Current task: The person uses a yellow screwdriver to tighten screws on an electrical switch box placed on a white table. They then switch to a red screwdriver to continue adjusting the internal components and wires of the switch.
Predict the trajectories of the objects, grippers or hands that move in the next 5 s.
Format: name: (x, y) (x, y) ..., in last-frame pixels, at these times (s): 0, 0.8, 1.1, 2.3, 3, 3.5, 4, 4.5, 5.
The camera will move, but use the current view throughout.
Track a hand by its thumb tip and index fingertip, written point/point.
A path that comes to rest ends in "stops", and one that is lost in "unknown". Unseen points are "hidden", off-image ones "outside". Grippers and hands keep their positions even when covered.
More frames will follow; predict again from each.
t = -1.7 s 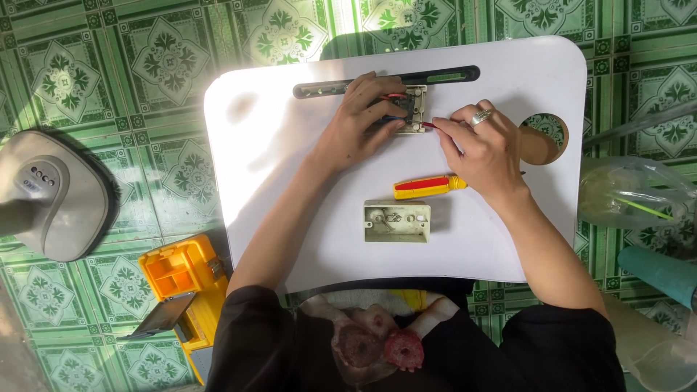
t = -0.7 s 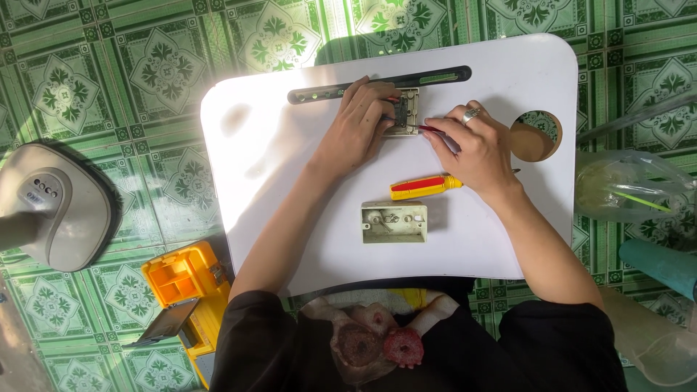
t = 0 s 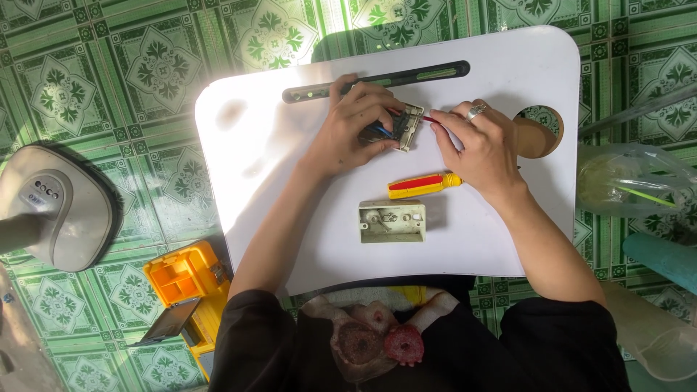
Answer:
cream switch plate with red and blue wires: (394, 123) (393, 128) (392, 126) (392, 119) (396, 122) (392, 123) (390, 126) (390, 127) (383, 134)
red screwdriver with clear handle: (462, 125) (446, 162) (446, 157) (453, 137) (461, 131) (457, 128) (457, 125) (453, 125) (452, 127)
left hand: (403, 145)/(387, 130) (400, 146)/(392, 135) (401, 149)/(393, 133) (401, 137)/(389, 125) (407, 143)/(403, 111) (406, 146)/(403, 113) (404, 150)/(402, 115) (405, 152)/(399, 118) (399, 160)/(388, 122)
right hand: (435, 117)/(432, 110) (417, 150)/(414, 145) (419, 143)/(415, 144) (442, 125)/(417, 126) (433, 120)/(428, 118) (433, 121)/(426, 120) (430, 122)/(420, 119) (430, 124)/(421, 122) (426, 129)/(414, 127)

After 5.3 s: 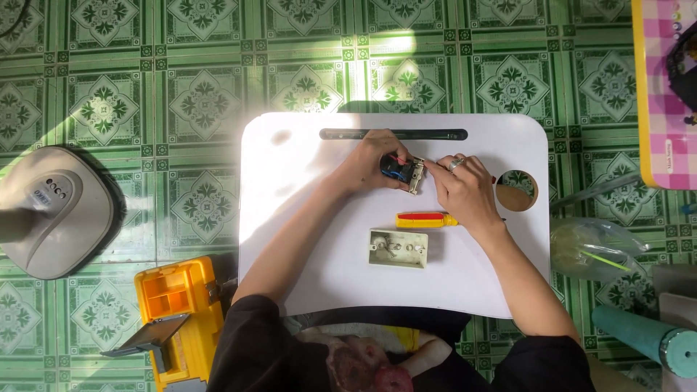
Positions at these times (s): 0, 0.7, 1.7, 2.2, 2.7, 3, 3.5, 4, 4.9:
red screwdriver with clear handle: (456, 170) (457, 172) (458, 170) (464, 175) (452, 183) (450, 178) (465, 176) (482, 186) (468, 159)
small black switch module: hidden hidden hidden (414, 169) (415, 168) (409, 168) (435, 173) (452, 187) (452, 165)
left hand: (411, 190)/(403, 164) (409, 192)/(400, 169) (411, 193)/(400, 166) (417, 192)/(410, 164) (401, 187)/(410, 163) (398, 185)/(409, 161) (401, 184)/(408, 160) (399, 181)/(408, 159) (393, 176)/(401, 152)
right hand: (435, 168)/(427, 166) (434, 169)/(429, 170) (431, 170)/(427, 170) (442, 169)/(436, 160) (410, 190)/(421, 167) (403, 192)/(420, 166) (432, 198)/(447, 172) (440, 211)/(454, 167) (471, 156)/(491, 139)

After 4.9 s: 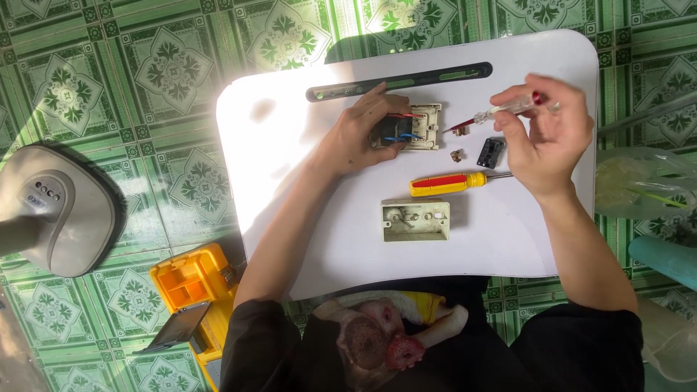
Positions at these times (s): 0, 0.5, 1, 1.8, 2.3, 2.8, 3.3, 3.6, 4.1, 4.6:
red screwdriver with clear handle: (495, 113) (513, 117) (499, 107) (467, 124) (459, 124) (459, 124) (457, 125) (460, 125) (472, 122) (460, 128)
right hand: (499, 109)/(527, 83) (531, 89)/(541, 71) (526, 92)/(545, 73) (478, 124)/(473, 118) (472, 127)/(462, 119) (465, 126)/(454, 119) (460, 128)/(454, 118) (460, 126)/(454, 120) (473, 121)/(466, 115) (460, 128)/(453, 122)

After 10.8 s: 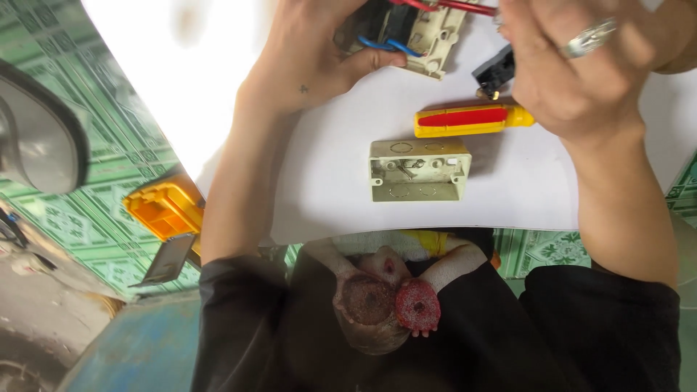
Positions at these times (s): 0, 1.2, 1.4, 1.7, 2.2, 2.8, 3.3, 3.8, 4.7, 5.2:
cream switch plate with red and blue wires: hidden (412, 54) (410, 48) (405, 49) (401, 45) (417, 55) (426, 48) stops
red screwdriver with clear handle: (512, 15) (515, 39) (509, 31) (510, 29) (506, 23) (520, 14) (524, 17) (523, 20) (532, 14) (536, 14)
right hand: outside (494, 33)/(490, 22) (495, 38)/(490, 23) (488, 41)/(486, 26) (484, 37)/(479, 19) (482, 28)/(482, 12) (485, 22)/(481, 7) (486, 23)/(482, 11) (493, 17)/(476, 16) (495, 15)/(474, 15)

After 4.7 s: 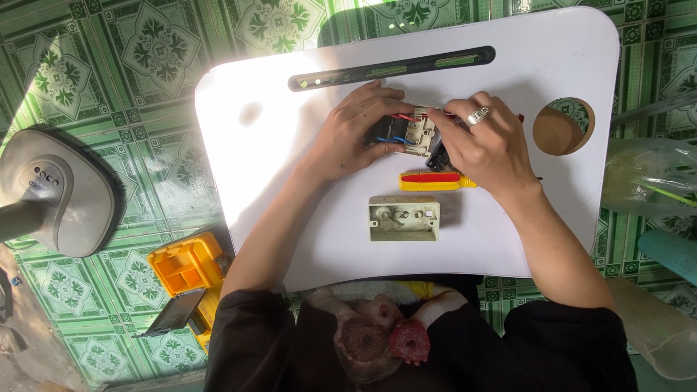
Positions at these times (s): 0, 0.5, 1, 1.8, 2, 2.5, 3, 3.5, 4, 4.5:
cream switch plate with red and blue wires: (405, 128) (405, 129) (403, 130) (396, 147) (395, 150) (389, 148) (396, 145) stops
red screwdriver with clear handle: (464, 117) (465, 116) (465, 121) (449, 138) (450, 136) (446, 139) (475, 113) (467, 108) stops
left hand: (410, 150)/(408, 111) (409, 150)/(409, 110) (408, 150)/(409, 112) (398, 159)/(412, 105) (398, 160)/(405, 126) (398, 163)/(397, 126) stops
right hand: (443, 118)/(433, 117) (444, 116)/(432, 116) (444, 117)/(435, 119) (417, 133)/(426, 137) (415, 129)/(420, 129) (415, 129)/(418, 130) (439, 117)/(432, 124) (426, 124)/(427, 127) (426, 123)/(426, 125) (437, 120)/(434, 126)

